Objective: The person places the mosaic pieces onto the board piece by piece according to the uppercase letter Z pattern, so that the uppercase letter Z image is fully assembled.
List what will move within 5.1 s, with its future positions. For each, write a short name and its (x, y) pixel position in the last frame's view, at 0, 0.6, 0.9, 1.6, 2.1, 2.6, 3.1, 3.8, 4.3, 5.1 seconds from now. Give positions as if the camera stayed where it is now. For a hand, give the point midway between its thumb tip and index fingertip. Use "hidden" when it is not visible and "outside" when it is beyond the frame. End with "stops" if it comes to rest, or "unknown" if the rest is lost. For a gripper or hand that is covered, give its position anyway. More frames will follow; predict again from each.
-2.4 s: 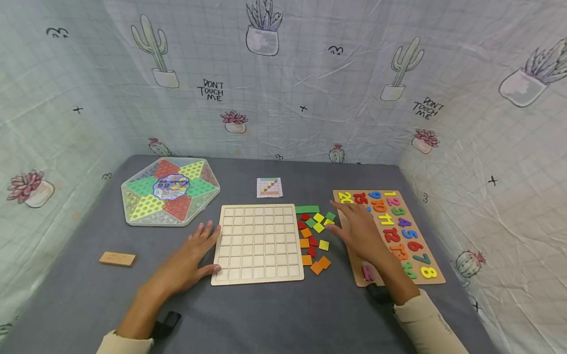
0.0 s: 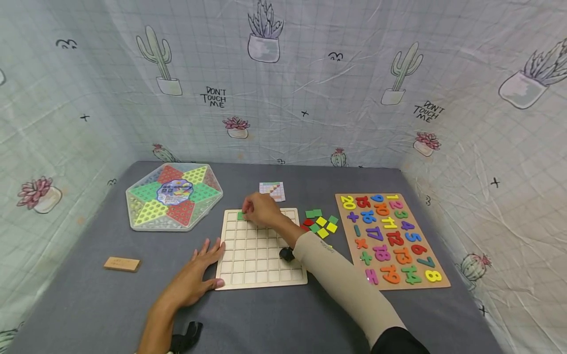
green square tile: (309, 213) (310, 213) (310, 213) (298, 207) (255, 212) (250, 216) stops
green square tile: (317, 212) (317, 212) (317, 212) (317, 212) (317, 212) (317, 212) (316, 213) (313, 213) (277, 210) (261, 215)
right hand: (241, 216) (300, 212) (310, 215) (298, 209) (255, 213) (251, 215) (297, 209) (310, 212) (276, 210) (262, 214)

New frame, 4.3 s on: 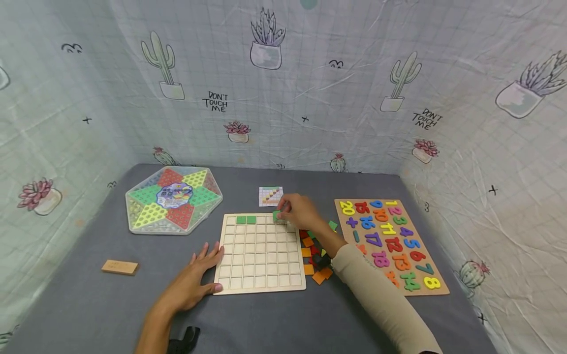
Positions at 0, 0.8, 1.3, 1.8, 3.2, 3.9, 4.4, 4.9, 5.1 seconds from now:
green square tile: (276, 214) (260, 220) stops
green square tile: (314, 233) (314, 233) (314, 233) (314, 233) (269, 219) stops
green square tile: (333, 225) (333, 225) (333, 225) (333, 225) (333, 225) (332, 225) (331, 225) (328, 224) (314, 220)
right hand: (276, 215) (262, 218) (298, 221) (311, 235) (269, 219) (305, 220) (328, 225) (325, 224) (314, 220)

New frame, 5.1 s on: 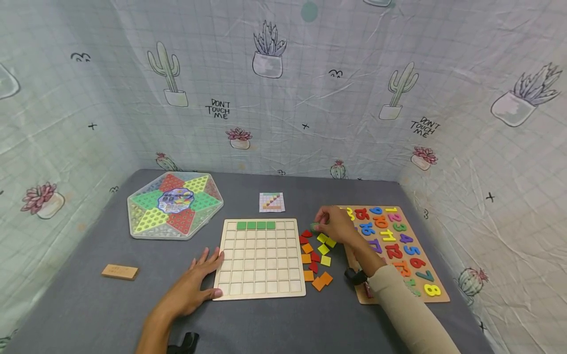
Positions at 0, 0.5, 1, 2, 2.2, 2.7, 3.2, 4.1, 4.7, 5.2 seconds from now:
green square tile: (315, 226) (284, 224) stops
red quarter-circle tile: (307, 234) hidden hidden (305, 234) (305, 234) (302, 228) (281, 233) stops
right hand: (314, 226) (284, 223) (280, 224) (303, 232) (303, 233) (298, 229) (278, 231) (291, 231) (319, 238) (316, 236)

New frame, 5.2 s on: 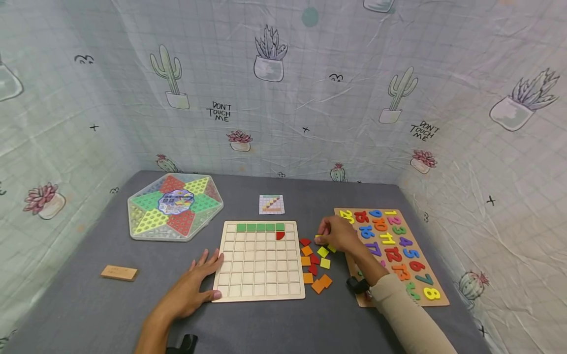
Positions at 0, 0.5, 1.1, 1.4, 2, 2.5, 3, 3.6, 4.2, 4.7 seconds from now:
yellow square tile: (319, 238) (290, 236) (272, 234) stops
red quarter-circle tile: (305, 242) (305, 242) (305, 242) (305, 242) (305, 242) (305, 242) (303, 242) (284, 245) (270, 244) (270, 244)
right hand: (316, 239) (288, 234) (272, 234) (269, 236) (291, 234) (302, 243) (301, 244) (282, 242) (269, 243) (271, 243)

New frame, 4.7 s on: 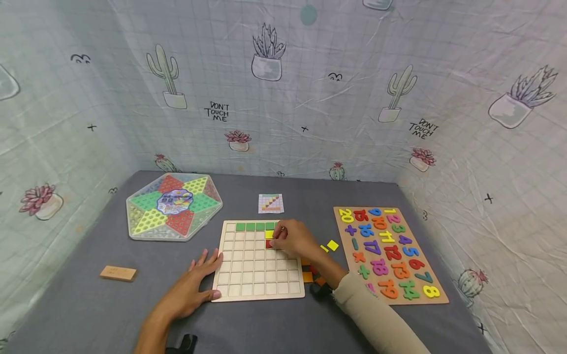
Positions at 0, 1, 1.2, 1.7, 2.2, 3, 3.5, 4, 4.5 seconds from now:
yellow square tile: (332, 245) (332, 245) (332, 245) (326, 242) (307, 240) (270, 242) (260, 243) stops
right hand: (271, 242) (330, 246) (329, 247) (324, 242) (305, 240) (271, 242) (259, 242) (259, 245) (273, 242)

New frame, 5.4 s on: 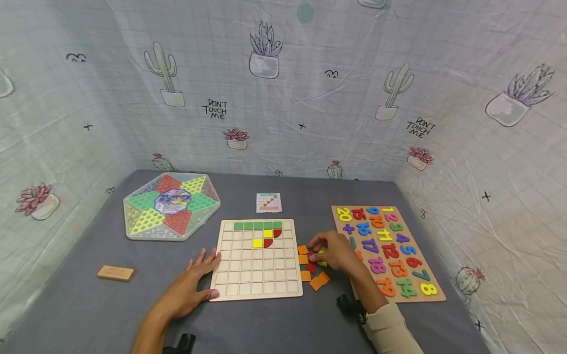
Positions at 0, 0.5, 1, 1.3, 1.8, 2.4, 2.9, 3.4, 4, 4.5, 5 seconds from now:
red quarter-circle tile: (312, 257) (311, 257) (302, 251) (292, 251) (269, 251) (258, 254) stops
right hand: (308, 254) (308, 256) (300, 250) (291, 249) (269, 250) (258, 252) (255, 252) (264, 250) (300, 246) (320, 245) (320, 250)

